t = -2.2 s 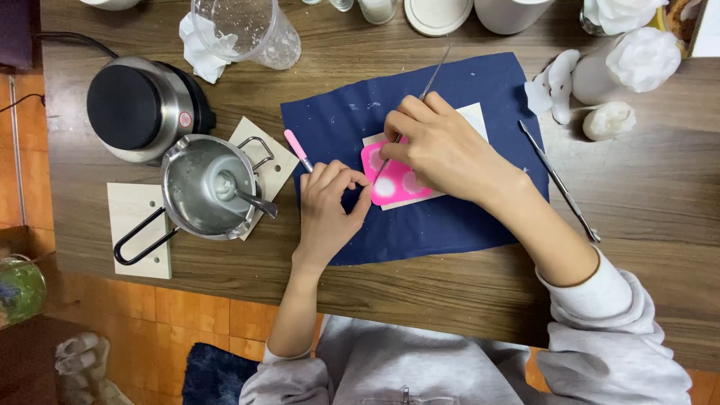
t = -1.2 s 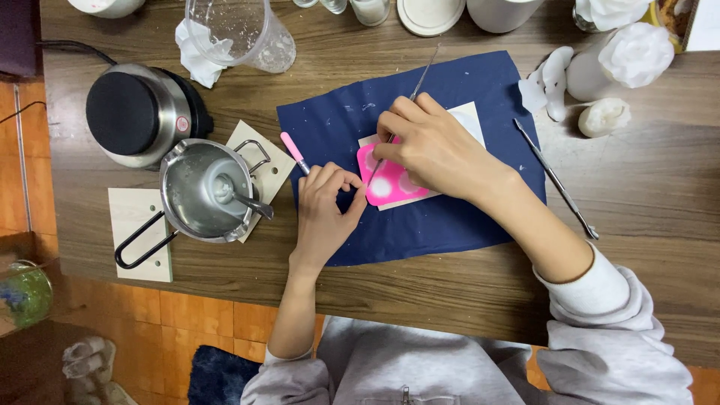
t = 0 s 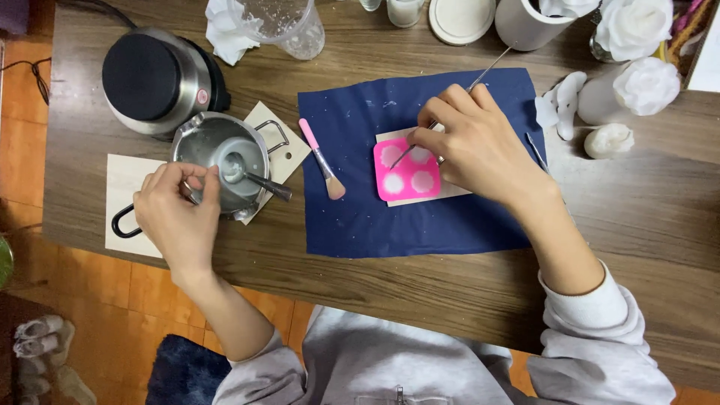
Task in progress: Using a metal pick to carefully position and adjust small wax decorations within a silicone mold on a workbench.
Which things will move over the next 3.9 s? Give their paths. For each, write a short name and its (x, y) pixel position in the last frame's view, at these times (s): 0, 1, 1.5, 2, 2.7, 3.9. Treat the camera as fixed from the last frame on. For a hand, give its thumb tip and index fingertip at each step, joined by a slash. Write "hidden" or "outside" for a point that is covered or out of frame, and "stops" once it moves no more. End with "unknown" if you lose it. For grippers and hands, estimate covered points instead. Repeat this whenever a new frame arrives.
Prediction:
thin metal pick: (451, 107) (536, 119) (547, 111) (530, 117) (532, 206) (497, 214)
left hand: (211, 171)/(205, 180) (365, 158)/(384, 147) (366, 166)/(402, 151) (419, 190)/(418, 152) (438, 201)/(428, 145) (434, 193)/(422, 153)
right hand: (447, 144)/(427, 147) (490, 144)/(487, 144) (490, 120)/(496, 123) (475, 128)/(481, 131) (514, 200)/(510, 204) (469, 205)/(477, 214)

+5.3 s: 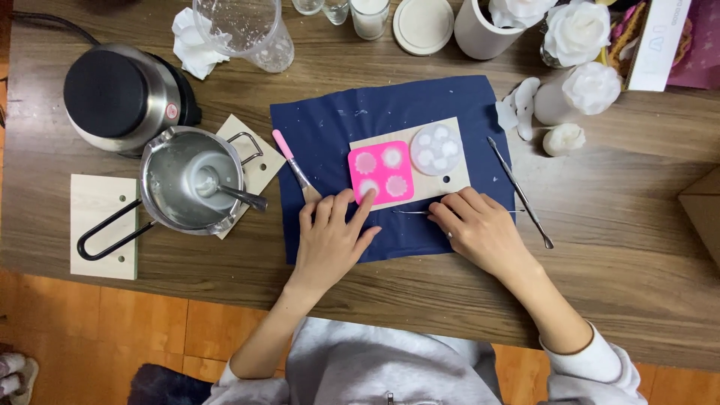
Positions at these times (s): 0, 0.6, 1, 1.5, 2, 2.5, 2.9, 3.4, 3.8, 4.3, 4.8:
round translucent silicone mold: (435, 150) (435, 150) (435, 150) (435, 150) (435, 150) (435, 150) (435, 150) (436, 150) (443, 149) (391, 164) (377, 163)
left hand: (379, 224)/(373, 192) (364, 175)/(362, 135) (353, 169)/(353, 134) (359, 175)/(349, 137) (353, 170)/(346, 141) (353, 169)/(348, 146) (362, 168)/(372, 158) (375, 177)/(382, 157) (376, 178)/(384, 161) (378, 161)/(390, 138) (353, 155)/(364, 130)
right hand: (434, 207)/(440, 213) (410, 153)/(408, 133) (406, 151)/(408, 148) (400, 154)/(405, 148) (396, 156)/(404, 150) (397, 153)/(405, 148) (461, 137)/(471, 114) (433, 185)/(440, 114) (432, 176)/(453, 112) (390, 199)/(409, 122) (409, 155)/(400, 147)

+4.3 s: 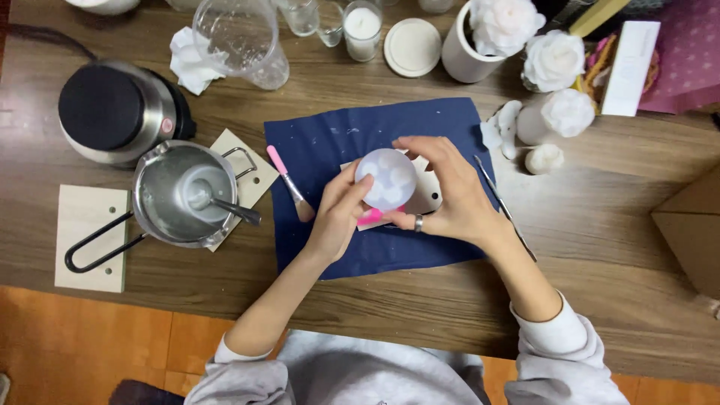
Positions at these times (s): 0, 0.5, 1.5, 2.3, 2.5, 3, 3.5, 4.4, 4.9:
thin metal pick: (448, 228) (448, 228) (448, 228) (448, 228) (448, 228) (450, 223) (524, 225) (444, 158) (446, 160)
round translucent silicone mold: (385, 179) (370, 177) (366, 173) (93, 186) (113, 198) (107, 195) (292, 187) (343, 155) (344, 158)
left hand: (372, 176)/(383, 154) (347, 170)/(358, 146) (371, 187)/(358, 144) (74, 211)/(65, 179) (101, 213)/(93, 182) (86, 217)/(70, 175) (266, 200)/(269, 156) (348, 175)/(327, 132) (345, 174)/(329, 133)
right hand: (383, 212)/(402, 140) (401, 170)/(392, 162) (405, 164)/(390, 157) (452, 149)/(439, 143) (444, 225)/(445, 202) (463, 225)/(466, 223) (501, 193)/(500, 191) (416, 158)/(412, 156) (420, 157)/(419, 159)

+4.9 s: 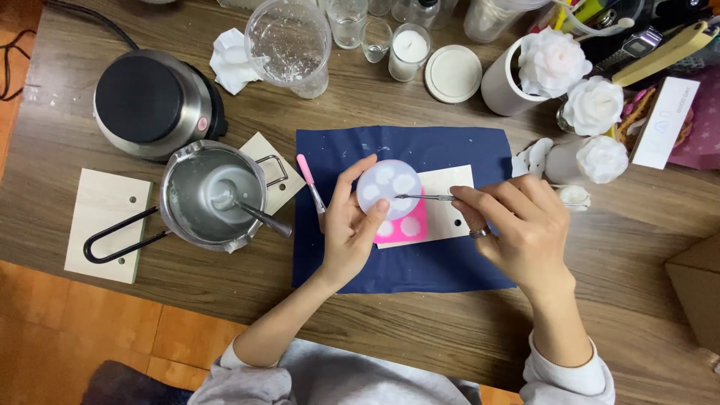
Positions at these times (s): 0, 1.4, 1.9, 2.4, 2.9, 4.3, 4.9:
thin metal pick: (486, 200) (484, 204) (483, 204) (481, 204) (477, 205) (475, 207) (468, 239)
round translucent silicone mold: (388, 189) (390, 191) (390, 191) (391, 191) (391, 192) (387, 191) (409, 198)
left hand: (382, 201)/(370, 157) (364, 199)/(364, 156) (378, 204)/(371, 155) (380, 205)/(372, 158) (380, 202)/(372, 158) (374, 205)/(366, 158) (372, 218)/(385, 161)
right hand: (460, 195)/(459, 196) (459, 194)/(452, 194) (454, 194)/(451, 197) (452, 194)/(448, 199) (450, 197)/(447, 200) (453, 197)/(446, 197) (434, 221)/(430, 211)

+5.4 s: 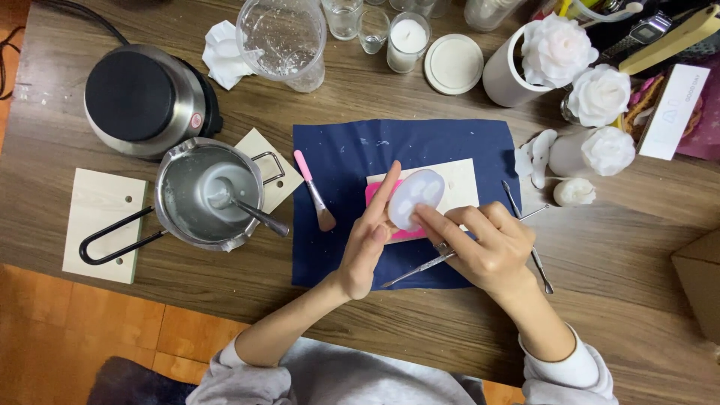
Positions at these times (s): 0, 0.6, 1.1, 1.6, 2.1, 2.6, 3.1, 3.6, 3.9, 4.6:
thin metal pick: (466, 246) (467, 248) (470, 248) (468, 247) (468, 246) (468, 243) (507, 246) (514, 242) (517, 214) (504, 202)
round translucent silicone mold: (416, 199) (418, 201) (419, 204) (418, 204) (419, 204) (420, 204) (402, 204) (395, 205) (391, 205) (376, 210)
left hand: (380, 228)/(394, 164) (387, 230)/(394, 165) (405, 231)/(399, 176) (406, 226)/(402, 174) (407, 227)/(403, 175) (407, 224)/(404, 172) (394, 211)/(390, 166) (392, 204)/(390, 172) (395, 211)/(387, 174) (393, 211)/(372, 194)
right hand: (436, 218)/(427, 208) (431, 222)/(429, 211) (433, 221)/(429, 215) (430, 219)/(428, 215) (427, 219)/(429, 215) (425, 216)/(431, 214) (473, 203)/(474, 206) (482, 197)/(486, 201) (475, 192)/(486, 178) (468, 199)/(480, 201)

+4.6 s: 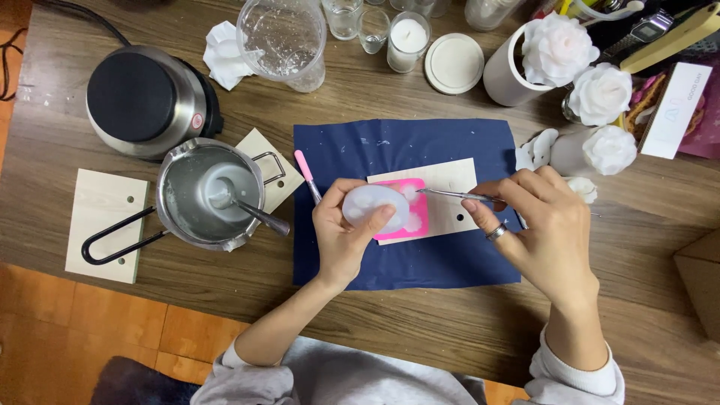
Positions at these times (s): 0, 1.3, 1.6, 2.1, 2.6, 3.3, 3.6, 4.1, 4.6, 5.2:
thin metal pick: (504, 201) (501, 197) (495, 198) (476, 227) (478, 227) (483, 227) (492, 215) (446, 228) (483, 199) (467, 200)
round translucent silicone mold: (376, 209) (384, 211) (388, 223) (398, 204) (406, 212) (417, 212) (428, 197) (406, 192) (398, 180) (395, 192)
left hand: (392, 211)/(372, 194) (369, 192)/(391, 181) (373, 192)/(401, 201) (386, 197)/(402, 173) (415, 230)/(403, 199) (415, 226)/(414, 206) (388, 199)/(399, 172) (377, 179)/(398, 161) (384, 177)/(395, 157) (394, 205)/(397, 185)
right hand: (468, 198)/(480, 200) (472, 191)/(479, 197) (463, 193)/(463, 194) (432, 213)/(431, 211) (432, 220)/(438, 219) (434, 208)/(445, 217) (443, 201)/(454, 203) (415, 232)/(417, 204) (439, 190)/(439, 172) (437, 180)/(432, 184)

